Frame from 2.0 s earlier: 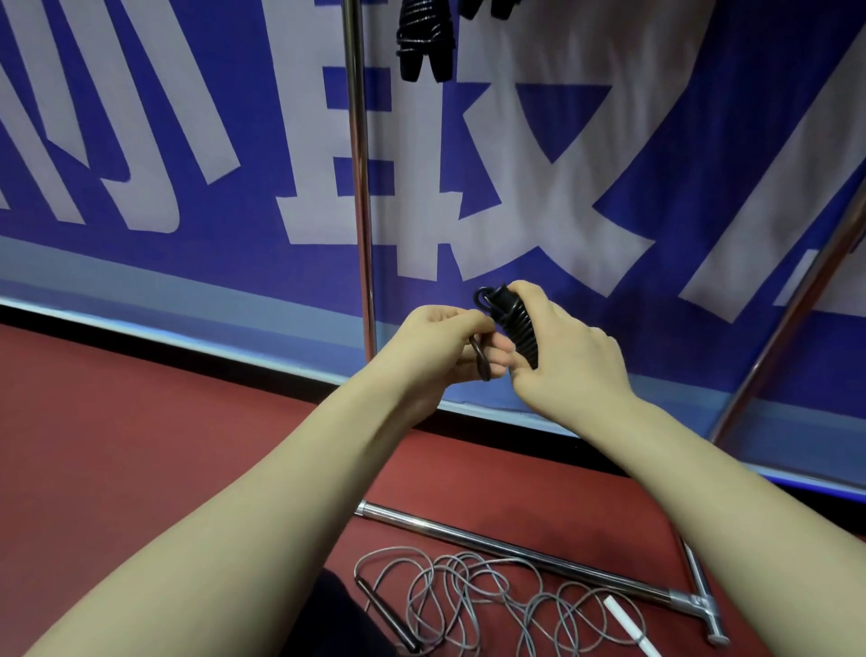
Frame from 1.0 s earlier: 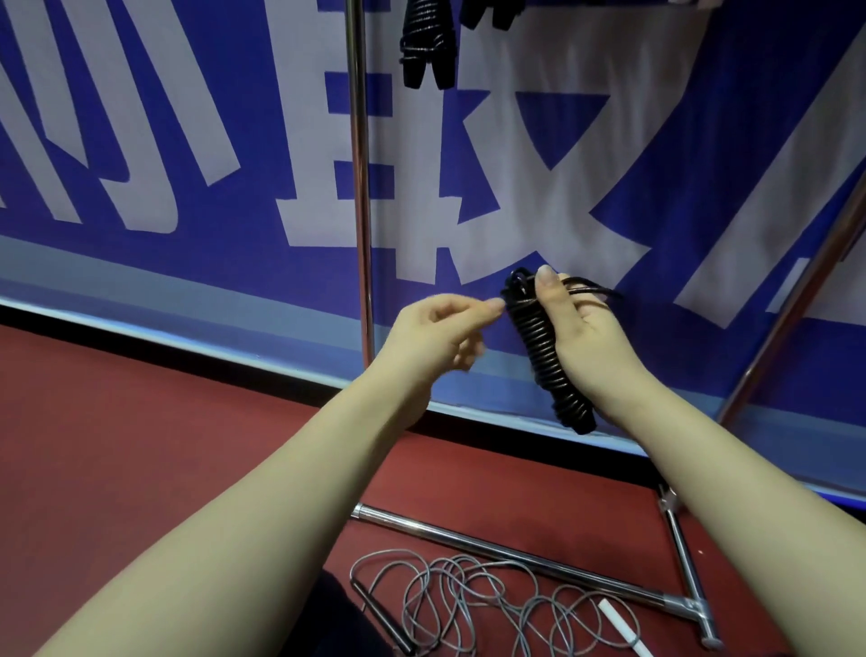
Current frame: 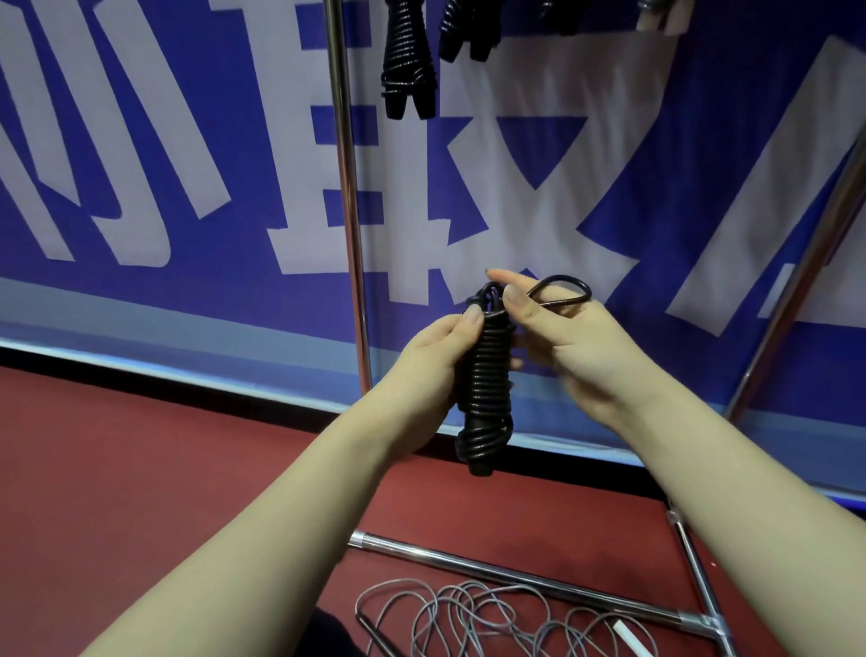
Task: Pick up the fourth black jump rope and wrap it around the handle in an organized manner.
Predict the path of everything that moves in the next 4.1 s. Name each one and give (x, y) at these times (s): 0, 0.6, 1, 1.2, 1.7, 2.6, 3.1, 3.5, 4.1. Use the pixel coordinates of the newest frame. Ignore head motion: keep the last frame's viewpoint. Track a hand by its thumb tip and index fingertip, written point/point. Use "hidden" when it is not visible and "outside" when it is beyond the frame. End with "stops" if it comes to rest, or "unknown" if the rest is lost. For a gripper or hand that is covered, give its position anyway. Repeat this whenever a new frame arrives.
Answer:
coiled black jump rope: (486, 381) (461, 372) (472, 349) (482, 355) (433, 335) (434, 389) (448, 400) (452, 413) (441, 417)
left hand: (480, 308)/(503, 334) (499, 311)/(488, 312) (508, 355)/(490, 330) (509, 366)/(497, 329) (475, 324)/(463, 314) (452, 321)/(456, 311) (477, 334)/(484, 324) (488, 343)/(497, 330) (488, 382)/(479, 307)
right hand: (499, 293)/(480, 281) (504, 302)/(489, 305) (493, 326)/(490, 339) (483, 306)/(466, 326) (485, 297)/(485, 299) (471, 320)/(468, 308) (484, 334)/(478, 330) (489, 344)/(503, 319) (496, 391)/(479, 364)

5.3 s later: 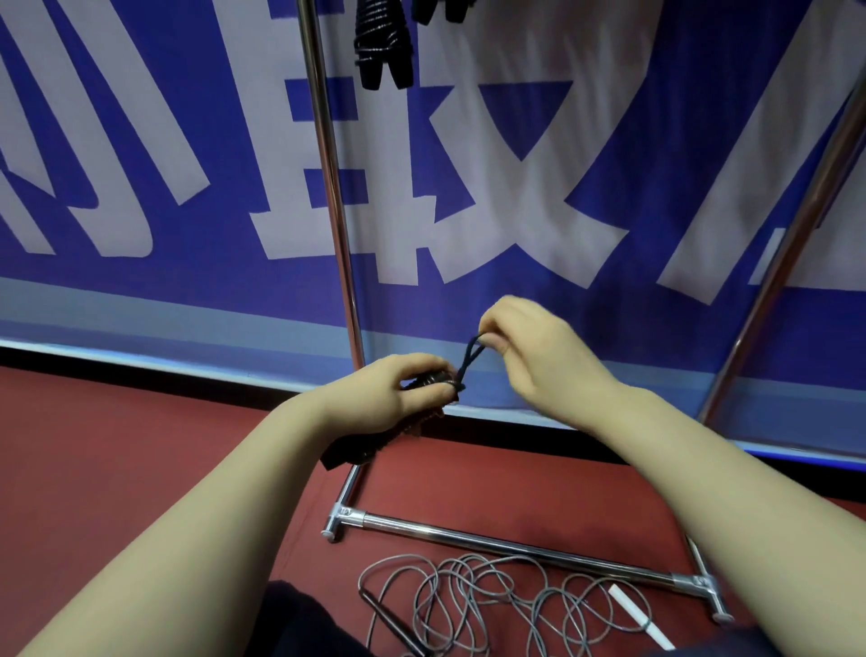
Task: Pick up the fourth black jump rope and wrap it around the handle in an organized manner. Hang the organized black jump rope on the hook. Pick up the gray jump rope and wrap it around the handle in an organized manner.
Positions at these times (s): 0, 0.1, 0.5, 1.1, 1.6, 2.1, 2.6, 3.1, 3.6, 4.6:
coiled black jump rope: (392, 424) (397, 412) (407, 415) (453, 441) (478, 403) (605, 151) outside outside outside hidden
left hand: (456, 389)/(464, 384) (453, 375)/(455, 374) (457, 372)/(460, 367) (467, 358)/(467, 363) (469, 309)/(478, 313) (566, 21)/(582, 25) outside outside outside (449, 547)/(447, 521)
right hand: (487, 334)/(489, 344) (484, 319)/(487, 330) (458, 337)/(464, 347) (466, 322)/(478, 342) (484, 321)/(482, 317) (620, 21)/(624, 26) outside outside outside (498, 562)/(509, 556)

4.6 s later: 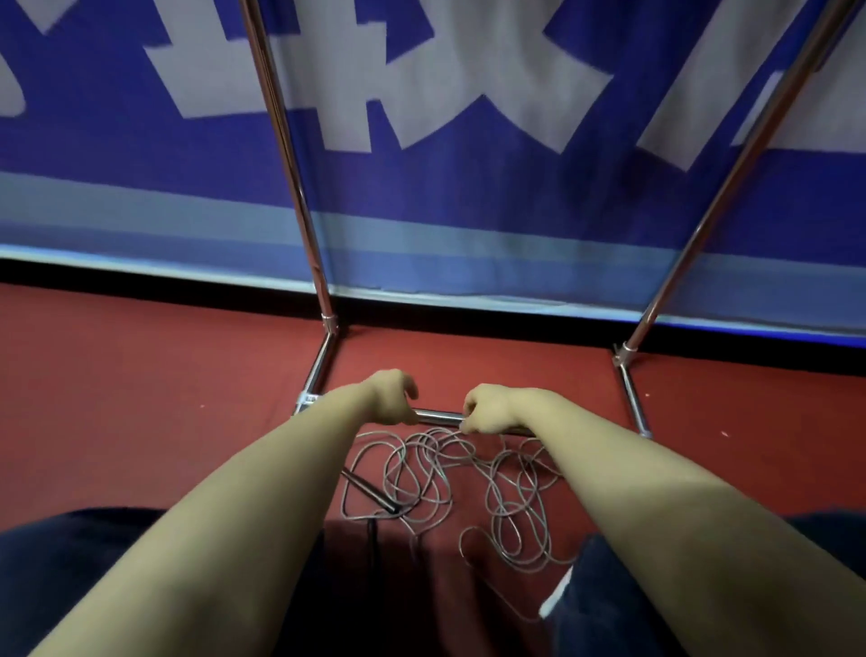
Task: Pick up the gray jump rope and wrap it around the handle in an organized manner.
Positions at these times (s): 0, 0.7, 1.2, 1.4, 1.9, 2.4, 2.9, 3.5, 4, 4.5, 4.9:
gray jump rope with black handles: (392, 490) (333, 448) (321, 389) (285, 336) (180, 163) (212, 167) (367, 121) (280, 213) (244, 123) (254, 212) (215, 230)
left hand: (414, 419)/(412, 398) (334, 480)/(331, 483) (350, 393)/(361, 394) (383, 333)/(393, 338) (307, 97)/(321, 73) (444, 211)/(446, 179) (352, 122)/(370, 117) (397, 214)/(411, 158) (371, 94)/(386, 127) (330, 179)/(320, 187) (420, 227)/(423, 166)
right hand: (460, 429)/(471, 425) (361, 497)/(361, 487) (379, 444)/(373, 428) (396, 381)/(409, 340) (467, 397)/(462, 407) (463, 197)/(469, 154) (512, 317)/(524, 327) (450, 211)/(447, 215) (456, 314)/(473, 314) (512, 210)/(498, 200) (432, 207)/(426, 193)

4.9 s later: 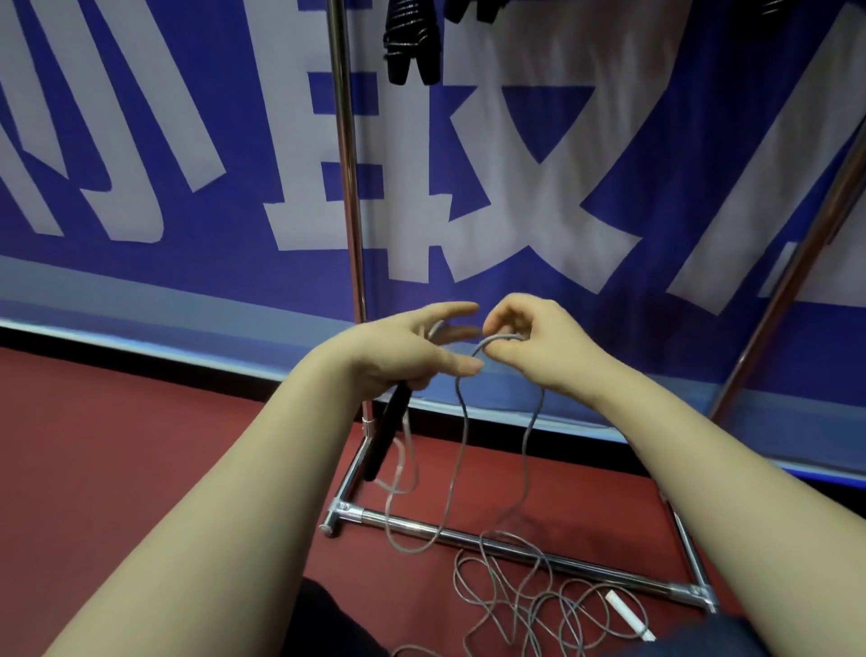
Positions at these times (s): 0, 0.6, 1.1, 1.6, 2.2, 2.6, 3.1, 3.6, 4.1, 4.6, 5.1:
gray jump rope with black handles: (388, 429) (384, 368) (354, 429) (397, 404) (328, 439) (382, 443) (382, 409) (405, 429) (392, 389) (356, 437) (379, 422)
left hand: (479, 367)/(482, 313) (354, 246)/(369, 259) (431, 354)/(427, 292) (429, 289)/(443, 310) (383, 352)/(387, 338) (480, 352)/(484, 360) (393, 278)/(408, 289) (476, 337)/(483, 300) (358, 260)/(383, 277) (423, 318)/(418, 324) (483, 330)/(477, 337)
right hand: (487, 347)/(485, 337) (528, 509)/(521, 518) (479, 364)/(478, 372) (481, 446)/(482, 448) (546, 340)/(552, 344) (468, 327)/(475, 328) (548, 457)/(538, 461) (510, 318)/(489, 306) (523, 461)/(534, 468) (501, 351)/(507, 363) (491, 400)/(481, 366)

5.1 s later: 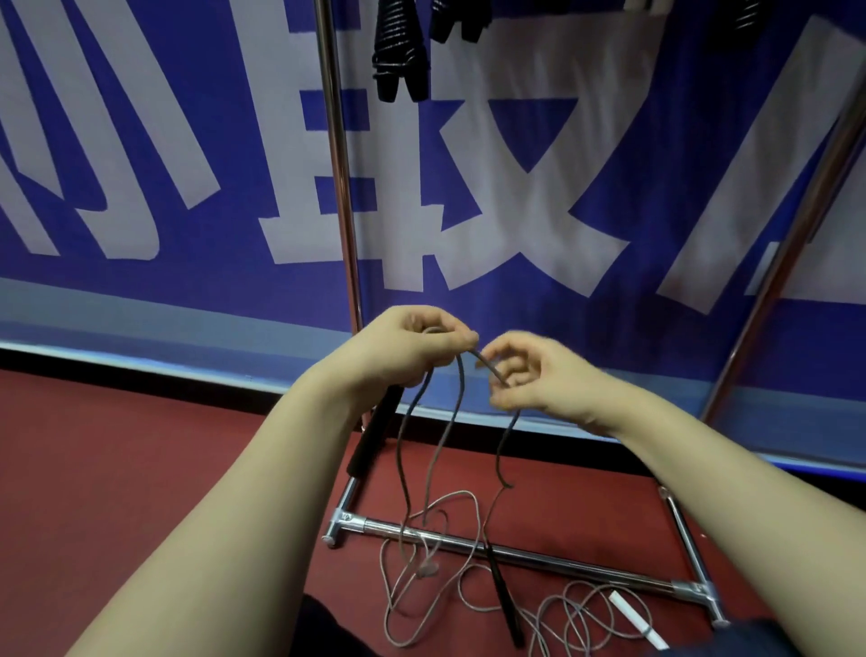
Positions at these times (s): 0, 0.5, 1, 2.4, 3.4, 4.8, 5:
gray jump rope with black handles: (379, 431) (355, 409) (389, 453) (505, 441) (547, 427) (496, 357) (495, 350)
left hand: (478, 337)/(472, 344) (355, 292)/(369, 285) (482, 331)/(477, 362) (462, 339)/(474, 333) (476, 331)/(493, 382) (465, 323)/(450, 352) (465, 312)/(454, 341)
right hand: (488, 405)/(477, 372) (511, 417)/(521, 421) (461, 344)/(461, 338) (492, 320)/(506, 359) (489, 302)/(493, 408) (471, 371)/(510, 377) (468, 364)/(515, 371)

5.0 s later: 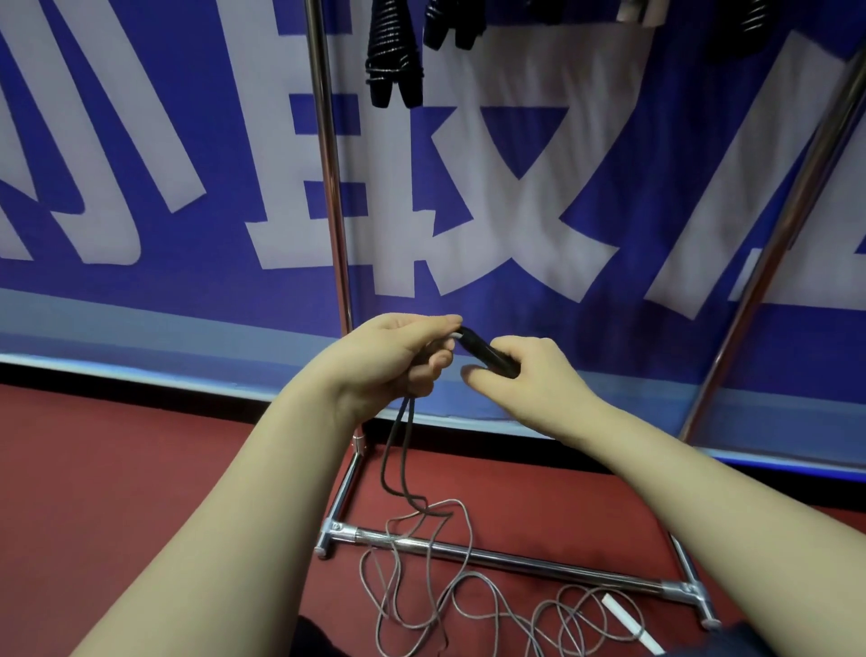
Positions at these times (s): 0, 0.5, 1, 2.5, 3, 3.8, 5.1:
gray jump rope with black handles: (492, 358) (503, 342) (573, 310) (522, 329) (477, 340) (506, 414) (531, 342)
left hand: (463, 319)/(452, 350) (473, 287)/(464, 331) (501, 341)/(495, 380) (516, 396)/(514, 378) (464, 366)/(445, 384) (476, 394)/(487, 377) (499, 296)/(492, 357)
right hand: (465, 372)/(512, 378) (476, 361)/(517, 364) (539, 286)/(564, 312) (491, 303)/(510, 327) (497, 305)/(489, 328) (475, 433)/(492, 421) (519, 378)/(556, 370)

